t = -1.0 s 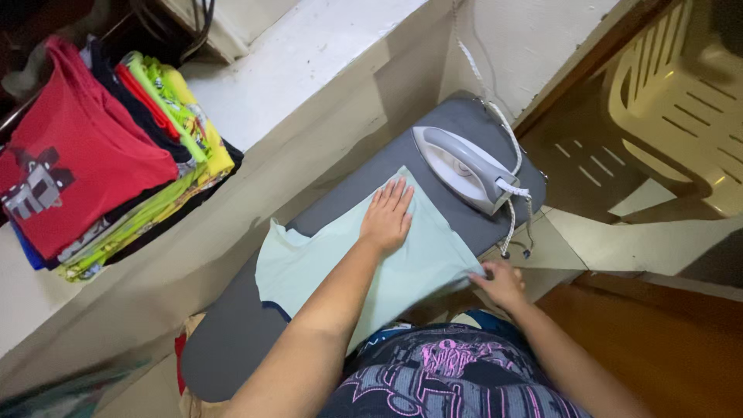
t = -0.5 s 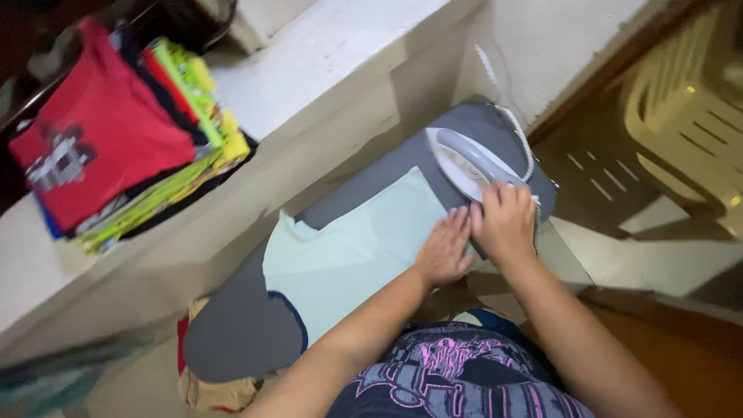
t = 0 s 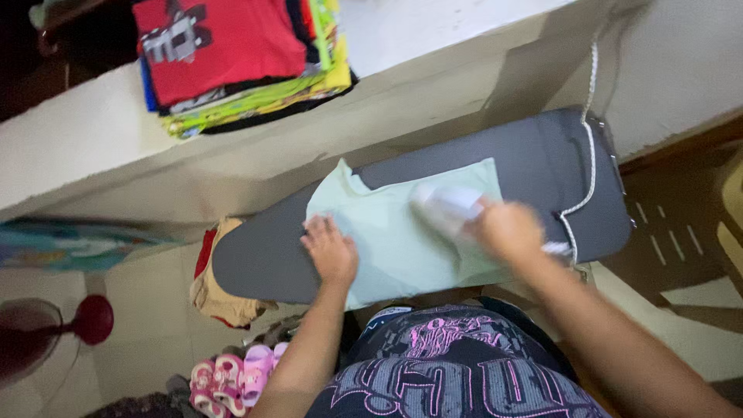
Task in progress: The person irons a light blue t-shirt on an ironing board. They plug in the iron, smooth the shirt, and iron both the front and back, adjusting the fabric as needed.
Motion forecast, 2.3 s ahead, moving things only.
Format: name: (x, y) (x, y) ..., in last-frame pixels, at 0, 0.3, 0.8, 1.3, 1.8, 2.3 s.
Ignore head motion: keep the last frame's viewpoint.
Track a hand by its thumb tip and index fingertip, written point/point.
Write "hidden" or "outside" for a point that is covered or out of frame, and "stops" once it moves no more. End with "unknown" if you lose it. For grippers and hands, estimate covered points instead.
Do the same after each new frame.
white and lavender clothes iron: (467, 216) (463, 231) (496, 191) (494, 171) (472, 190) (480, 174)
left hand: (349, 238)/(328, 217) (372, 245)/(350, 219) stops
right hand: (470, 231)/(483, 223) (462, 241)/(472, 223) (480, 198)/(504, 187) (479, 178)/(500, 167) (459, 197)/(480, 186) (462, 181)/(485, 169)

